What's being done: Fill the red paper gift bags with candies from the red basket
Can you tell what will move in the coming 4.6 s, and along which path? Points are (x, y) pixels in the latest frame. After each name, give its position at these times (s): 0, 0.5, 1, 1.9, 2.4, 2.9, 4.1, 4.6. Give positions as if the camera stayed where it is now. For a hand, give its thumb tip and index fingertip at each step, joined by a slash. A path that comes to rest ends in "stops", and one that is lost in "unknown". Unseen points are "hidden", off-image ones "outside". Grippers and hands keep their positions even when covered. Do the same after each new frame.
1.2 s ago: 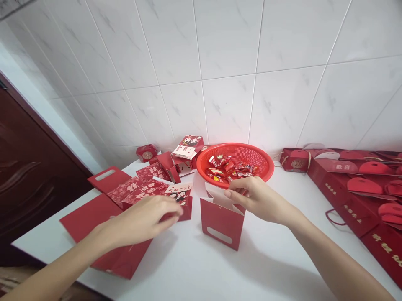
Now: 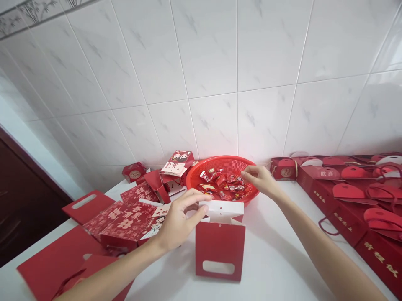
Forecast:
left hand: (208, 205)/(214, 201) (226, 181)/(226, 186) (227, 198)/(231, 190) (231, 185)/(233, 186) unknown
right hand: (240, 172)/(244, 180) (234, 176)/(235, 180) (234, 178)/(234, 177) (239, 170)/(239, 166) (236, 171)/(236, 167) (242, 169)/(243, 168) (239, 171)/(240, 169) (240, 173)/(240, 171)

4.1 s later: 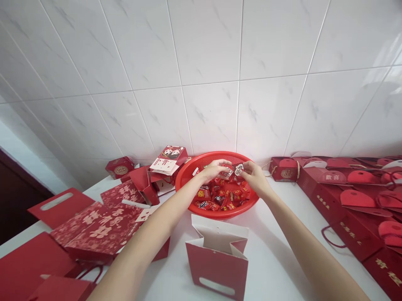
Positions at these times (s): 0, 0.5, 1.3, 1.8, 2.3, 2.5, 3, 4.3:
left hand: (231, 170)/(233, 164) (231, 170)/(233, 162) (215, 179)/(220, 176) (223, 189)/(226, 183) (221, 174)/(223, 178) (224, 177)/(225, 182) (228, 187)/(232, 185) (224, 177)/(229, 179)
right hand: (237, 171)/(238, 169) (237, 174)/(238, 172) (241, 175)/(242, 176) (240, 175)/(244, 177) (240, 175)/(242, 177) (240, 175)/(241, 176) (240, 175)/(242, 177) (240, 170)/(241, 172)

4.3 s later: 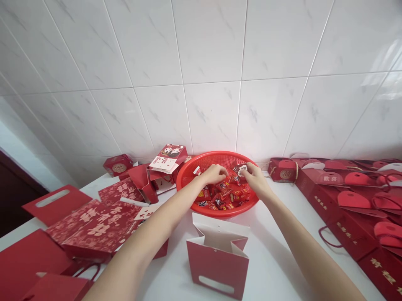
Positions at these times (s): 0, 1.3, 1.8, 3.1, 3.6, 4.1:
plain red gift bag with handle slot: (218, 259) (218, 259) (218, 259) (218, 259) (223, 247) (228, 244)
handful of red wrapped candies: (241, 171) (244, 168) (245, 168) (252, 168) (246, 198) (237, 198)
left hand: (223, 176)/(228, 178) (232, 183)/(237, 186) (231, 164)/(233, 159) (218, 169)/(223, 158) (213, 235)/(222, 223) (218, 244)/(223, 212)
right hand: (240, 170)/(241, 172) (243, 166)/(241, 167) (241, 164)/(242, 166) (248, 166)/(247, 160) (240, 200)/(242, 189) (231, 201)/(231, 195)

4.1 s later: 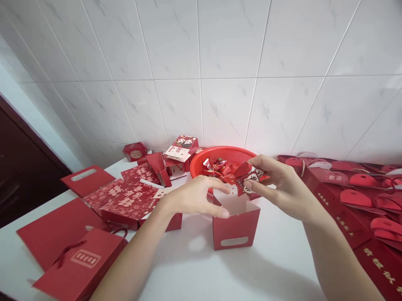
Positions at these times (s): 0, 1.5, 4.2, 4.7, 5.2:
left hand: (230, 216)/(233, 194) (231, 211)/(235, 193) (147, 190)/(159, 181) (141, 211)/(142, 194) (159, 206)/(151, 193)
right hand: (245, 182)/(245, 177) (246, 178)/(240, 169) unknown

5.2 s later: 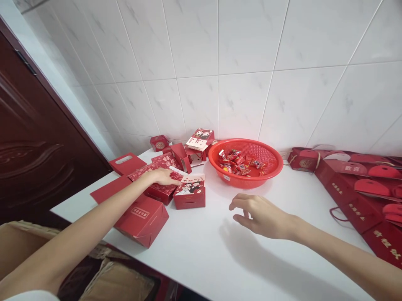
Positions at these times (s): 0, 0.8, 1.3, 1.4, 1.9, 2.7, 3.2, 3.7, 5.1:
red floral gift bag: (162, 184) (185, 163) (244, 198) (243, 202) (243, 203) (235, 206) stops
left hand: (184, 184)/(176, 175) (193, 174)/(185, 145) (235, 218)/(232, 193) (232, 201)/(232, 191) (233, 186)/(236, 185) (235, 183)/(238, 167) (234, 176)/(239, 168) (237, 176)/(240, 171) (254, 159)/(245, 163)
right hand: (236, 216)/(230, 213) (222, 180)/(220, 176) (244, 173)/(259, 186) (245, 177)/(260, 189) (254, 157)/(252, 170) (251, 153)/(251, 155) (252, 153)/(252, 155) (251, 153)/(251, 156) (252, 154)/(252, 150)

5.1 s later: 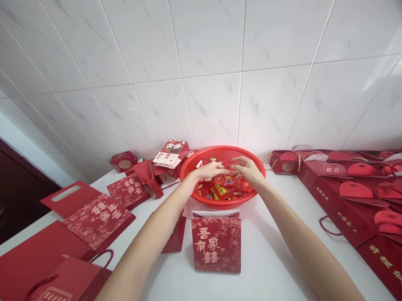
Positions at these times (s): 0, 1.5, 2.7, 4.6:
left hand: (234, 175)/(225, 180) (217, 189)/(216, 189) (234, 179)/(237, 180) (225, 160)/(223, 160)
right hand: (232, 167)/(231, 162) (231, 169)/(230, 167) (242, 158)/(243, 155) (239, 162)/(238, 159)

